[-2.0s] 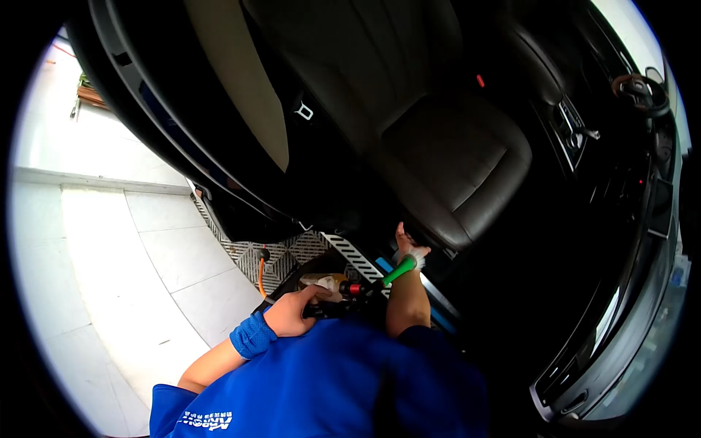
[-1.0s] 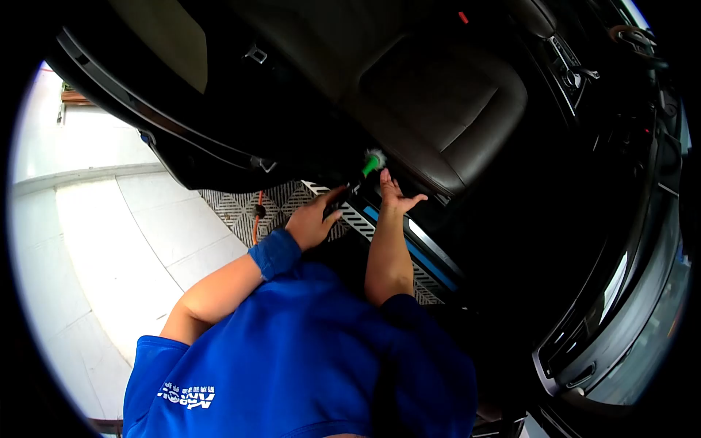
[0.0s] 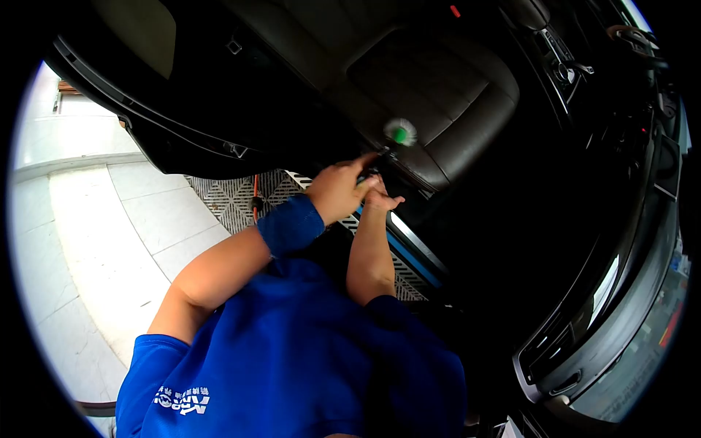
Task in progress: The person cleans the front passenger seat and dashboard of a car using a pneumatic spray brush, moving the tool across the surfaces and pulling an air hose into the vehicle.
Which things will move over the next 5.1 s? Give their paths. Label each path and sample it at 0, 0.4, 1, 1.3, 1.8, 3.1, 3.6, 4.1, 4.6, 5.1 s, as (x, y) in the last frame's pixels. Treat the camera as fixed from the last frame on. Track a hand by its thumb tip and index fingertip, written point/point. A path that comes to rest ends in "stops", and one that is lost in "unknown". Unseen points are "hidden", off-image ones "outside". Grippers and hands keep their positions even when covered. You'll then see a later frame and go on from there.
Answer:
pneumatic spray brush gun with green nozzle and bottle: (383, 153) (370, 132) (343, 91) (353, 95) (375, 47) (485, 70) (417, 36) (486, 79) (401, 39) (466, 89)
orange air hose: (256, 199) (273, 176) (315, 174) (300, 194) (330, 128) (379, 103) (364, 114) (395, 122) (347, 117) (375, 125)
left hand: (372, 181)/(372, 153) (374, 132)/(361, 128) (351, 74)/(339, 78) (353, 84)/(346, 91) (379, 29)/(375, 35) (489, 63)/(481, 68) (422, 24)/(417, 31) (492, 70)/(484, 75) (399, 24)/(395, 30) (469, 81)/(461, 92)
right hand: (406, 198)/(379, 172) (410, 198)/(381, 174) (413, 196)/(384, 175) (414, 195)/(389, 171) (413, 192)/(393, 171) (413, 197)/(393, 175) stops

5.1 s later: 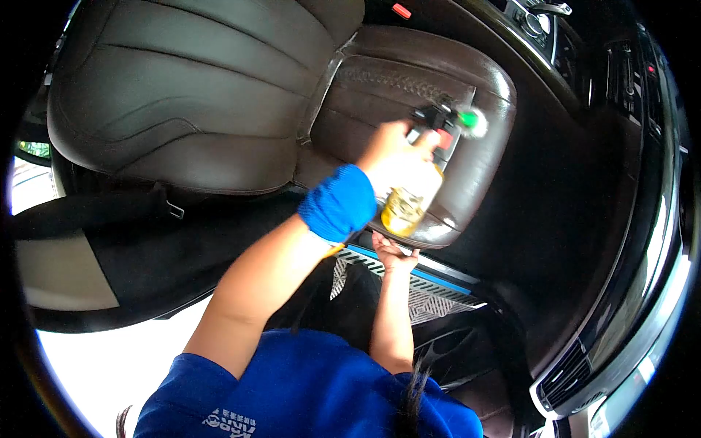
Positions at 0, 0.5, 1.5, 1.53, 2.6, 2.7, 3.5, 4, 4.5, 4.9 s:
pneumatic spray brush gun with green nozzle and bottle: (436, 145) (328, 125) (425, 233) (422, 230) (509, 210) (483, 252) (290, 244) (287, 286) (296, 296) (313, 304)
orange air hose: (335, 250) (295, 250) (281, 277) (281, 277) (328, 288) (333, 289) (281, 337) (255, 359) (228, 345) (222, 350)
left hand: (436, 132)/(429, 150) (321, 114)/(319, 126) (414, 246)/(411, 240) (404, 243)/(402, 238) (508, 227)/(493, 219) (475, 270)/(468, 260) (289, 256)/(283, 253) (259, 294)/(278, 281) (279, 326)/(289, 320) (299, 330)/(297, 294)
right hand: (417, 243)/(392, 225) (420, 245)/(390, 229) (419, 243)/(397, 223) (420, 245)/(398, 226) (431, 258)/(401, 237) (435, 259)/(409, 236) (428, 262)/(403, 239) (351, 254)/(333, 238) (299, 286)/(297, 280) (311, 337)/(317, 310)

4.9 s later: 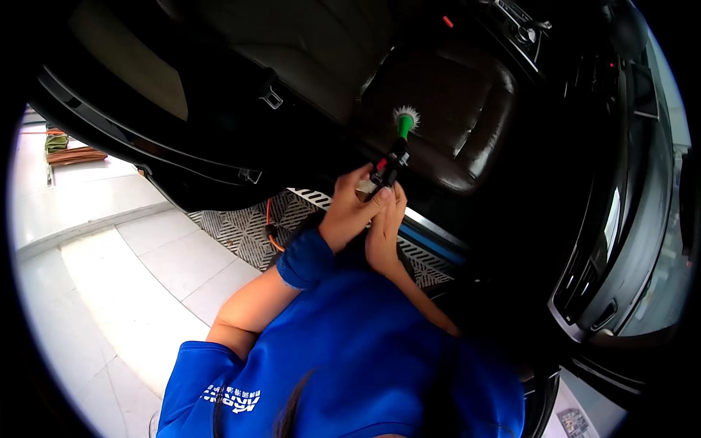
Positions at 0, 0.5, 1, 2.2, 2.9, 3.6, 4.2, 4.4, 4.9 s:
pneumatic spray brush gun with green nozzle and bottle: (389, 166) (405, 134) (413, 75) (451, 62) (483, 83) (507, 96) (402, 64) (429, 72) (471, 92)
orange air hose: (271, 230) (297, 214) (359, 196) (389, 192) (409, 211) (421, 220) (382, 201) (392, 205) (433, 234)
left hand: (378, 185)/(368, 168) (361, 195)/(365, 179) (313, 231)/(315, 231) (310, 238)/(329, 230) (329, 246)/(348, 236) (340, 250)/(359, 241) (320, 247)/(336, 236) (325, 248)/(342, 235) (356, 267)/(376, 253)
right hand: (381, 200)/(387, 179) (408, 159)/(404, 151) (415, 44)/(417, 48) (426, 50)/(436, 48) (458, 64)/(467, 63) (501, 67)/(506, 69) (401, 48)/(399, 43) (419, 52)/(418, 49) (467, 69)/(465, 63)

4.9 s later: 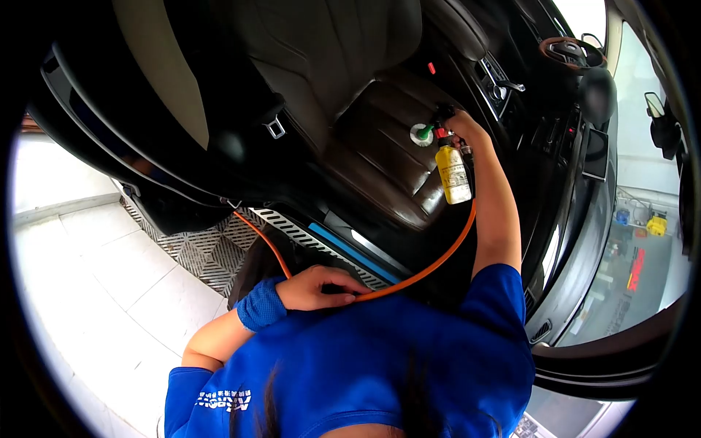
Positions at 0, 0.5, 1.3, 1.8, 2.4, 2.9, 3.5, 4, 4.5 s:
pneumatic spray brush gun with green nozzle and bottle: (445, 145) (472, 175) (372, 120) (425, 151) (458, 170) (362, 139) (409, 175) (442, 220) (456, 251)
orange air hose: (418, 276) (427, 296) (385, 274) (407, 294) (414, 310) (386, 296) (406, 317) (415, 345) (413, 352)
left hand: (353, 301)/(369, 289) (356, 308)/(373, 302) (330, 298)/(340, 292) (343, 307)/(354, 302) (347, 314)/(357, 308) (339, 309)/(347, 304) (348, 317)/(355, 312) (365, 328)/(371, 323) (367, 324)/(372, 319)
right hand: (447, 125)/(445, 118) (474, 152)/(472, 154) (375, 105)/(372, 102) (430, 138)/(426, 124) (451, 154)/(450, 149) (364, 129)/(362, 117) (416, 166)/(413, 146) (455, 216)/(452, 198) (473, 251)/(481, 226)

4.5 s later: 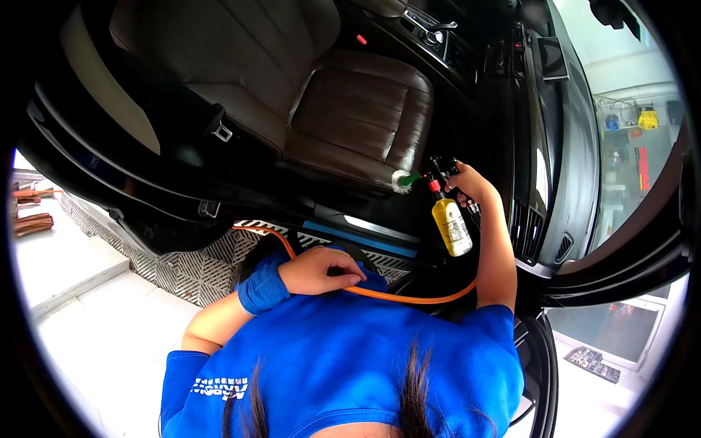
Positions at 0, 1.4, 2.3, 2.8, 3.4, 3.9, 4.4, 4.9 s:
pneumatic spray brush gun with green nozzle and bottle: (437, 192) (388, 188) (402, 174) (311, 203) (316, 203) (340, 197) (389, 191) (414, 214)
orange air hose: (416, 300) (362, 315) (264, 275) (262, 262) (261, 248) (272, 236) (285, 248) (304, 258)
left hand: (356, 282)/(362, 278) (388, 179)/(392, 190) (380, 201)/(375, 183) (307, 238)/(297, 204) (316, 225)/(307, 206) (332, 208)/(329, 201) (389, 196)/(384, 190) (418, 230)/(417, 212)
right hand: (453, 184)/(453, 160) (427, 206)/(425, 197) (414, 171)/(414, 168) (364, 195)/(353, 188) (368, 199)/(346, 196) (374, 196)/(350, 193) (374, 196)/(354, 188) (378, 203)/(362, 192)

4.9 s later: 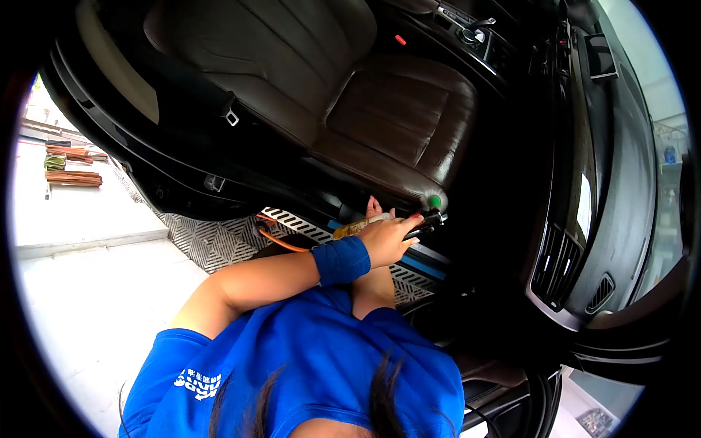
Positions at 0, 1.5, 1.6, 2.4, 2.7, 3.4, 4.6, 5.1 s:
pneumatic spray brush gun with green nozzle and bottle: (414, 220) (304, 187) (301, 183) (426, 195) (417, 195) (342, 172) (313, 167) (307, 174)
orange air hose: (280, 242) hidden hidden hidden hidden (269, 259) (256, 268) (256, 278)
left hand: (414, 238)/(419, 218) (305, 192)/(299, 187) (303, 189)/(297, 184) (434, 197)/(427, 191) (420, 199)/(413, 193) (320, 176)/(328, 168) (290, 172)/(296, 162) (287, 185)/(292, 174)
right hand: (397, 209)/(383, 196) (397, 208)/(390, 204) (397, 209)/(391, 205) (405, 213)/(401, 205) (403, 213)/(400, 209) (406, 212)/(403, 212) (414, 214)/(407, 208) (416, 214)/(410, 211)

